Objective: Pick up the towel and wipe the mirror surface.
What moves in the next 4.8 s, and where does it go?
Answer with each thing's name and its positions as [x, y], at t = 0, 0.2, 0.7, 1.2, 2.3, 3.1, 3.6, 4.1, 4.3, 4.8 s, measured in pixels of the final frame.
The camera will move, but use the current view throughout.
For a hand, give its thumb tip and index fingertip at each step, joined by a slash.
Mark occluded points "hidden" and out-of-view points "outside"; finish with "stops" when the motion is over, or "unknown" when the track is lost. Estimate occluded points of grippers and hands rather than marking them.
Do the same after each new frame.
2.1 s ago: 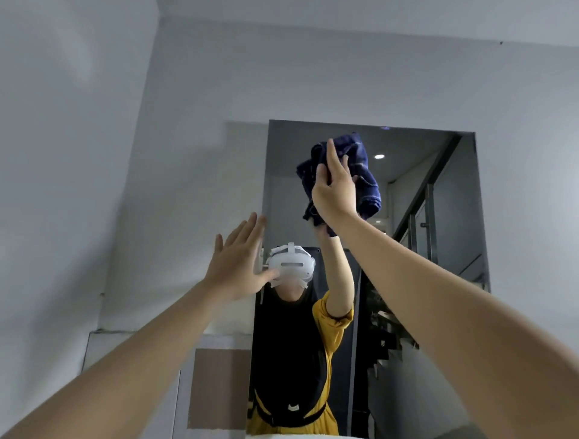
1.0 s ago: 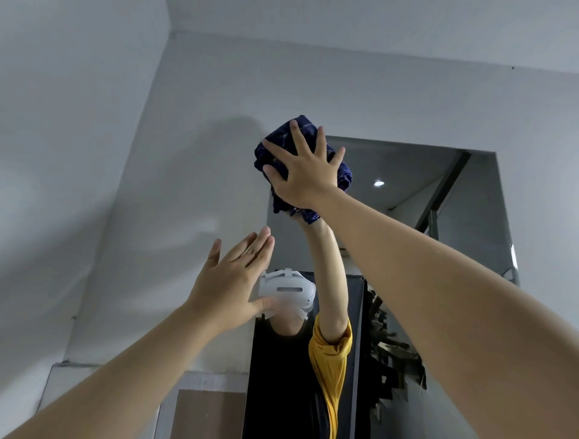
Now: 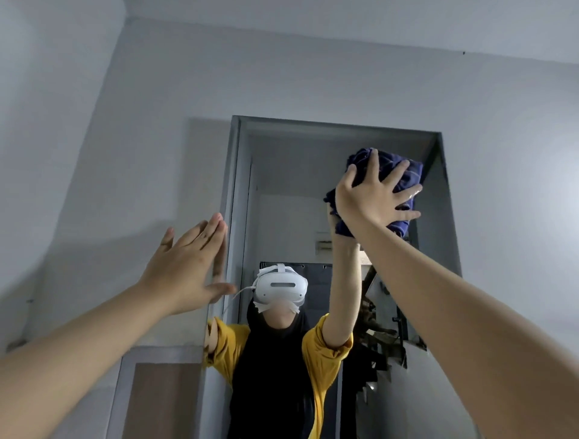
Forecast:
blue plaid towel: [378, 191] [315, 188] [296, 210] [429, 242] [333, 268] [315, 314] [279, 353] [430, 382] [427, 409] [275, 417]
left hand: [243, 286]/[220, 213] [238, 321]/[222, 234] [231, 336]/[216, 251] [234, 337]/[217, 262] [209, 435]/[208, 325] outside/[203, 363] outside/[199, 394] outside/[195, 403] outside/[194, 413] outside/[192, 414]
right hand: [353, 168]/[376, 152] [283, 169]/[302, 146] [268, 226]/[260, 196] [405, 221]/[424, 202] [298, 288]/[298, 252] [274, 310]/[290, 275] [244, 386]/[236, 349] [395, 373]/[405, 337] [398, 383]/[421, 358] [231, 430]/[241, 388]

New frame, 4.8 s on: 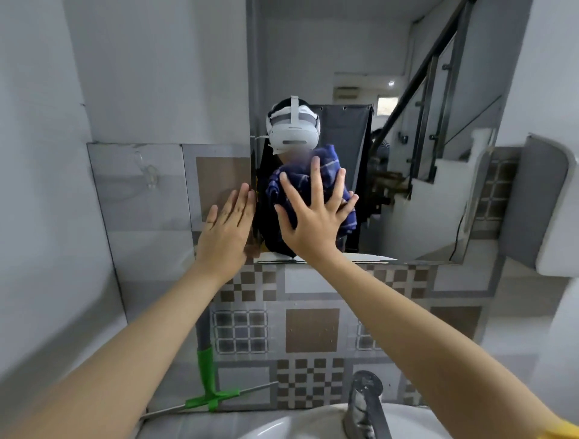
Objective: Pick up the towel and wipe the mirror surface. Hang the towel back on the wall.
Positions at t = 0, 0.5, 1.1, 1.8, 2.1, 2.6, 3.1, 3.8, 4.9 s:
blue plaid towel: [313, 195] [387, 210] [372, 242] [296, 248] [296, 249] [298, 255] [280, 252] [224, 278] [147, 193]
left hand: [247, 252]/[249, 192] [259, 256]/[248, 201] [253, 261]/[246, 205] [239, 254]/[241, 217] [260, 236]/[262, 220] [280, 221]/[283, 208] [277, 210]/[279, 194] [219, 232]/[210, 214] [113, 141]/[119, 144]
right hand: [281, 202]/[285, 176] [358, 227]/[358, 202] [344, 234]/[366, 213] [272, 267]/[266, 245] [288, 261]/[282, 251] [295, 256]/[293, 258] [291, 231]/[292, 220] [221, 228]/[229, 214] [169, 142]/[154, 138]

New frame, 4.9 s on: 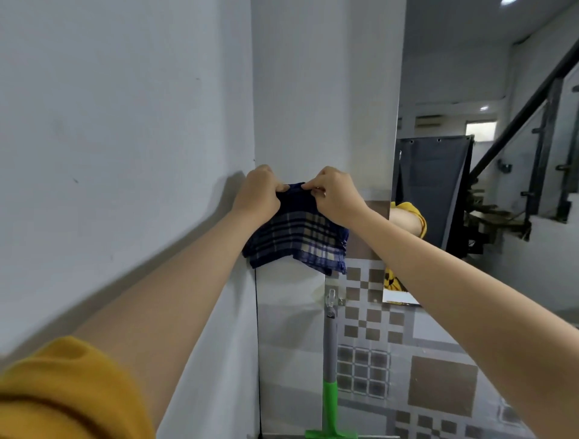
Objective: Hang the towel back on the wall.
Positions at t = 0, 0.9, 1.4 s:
blue plaid towel: [297, 230] [290, 236] [295, 244]
left hand: [278, 188]/[279, 190] [269, 199]/[285, 192] [279, 213]/[294, 197]
right hand: [319, 188]/[306, 185] [312, 200]/[299, 195] [305, 206]/[297, 200]

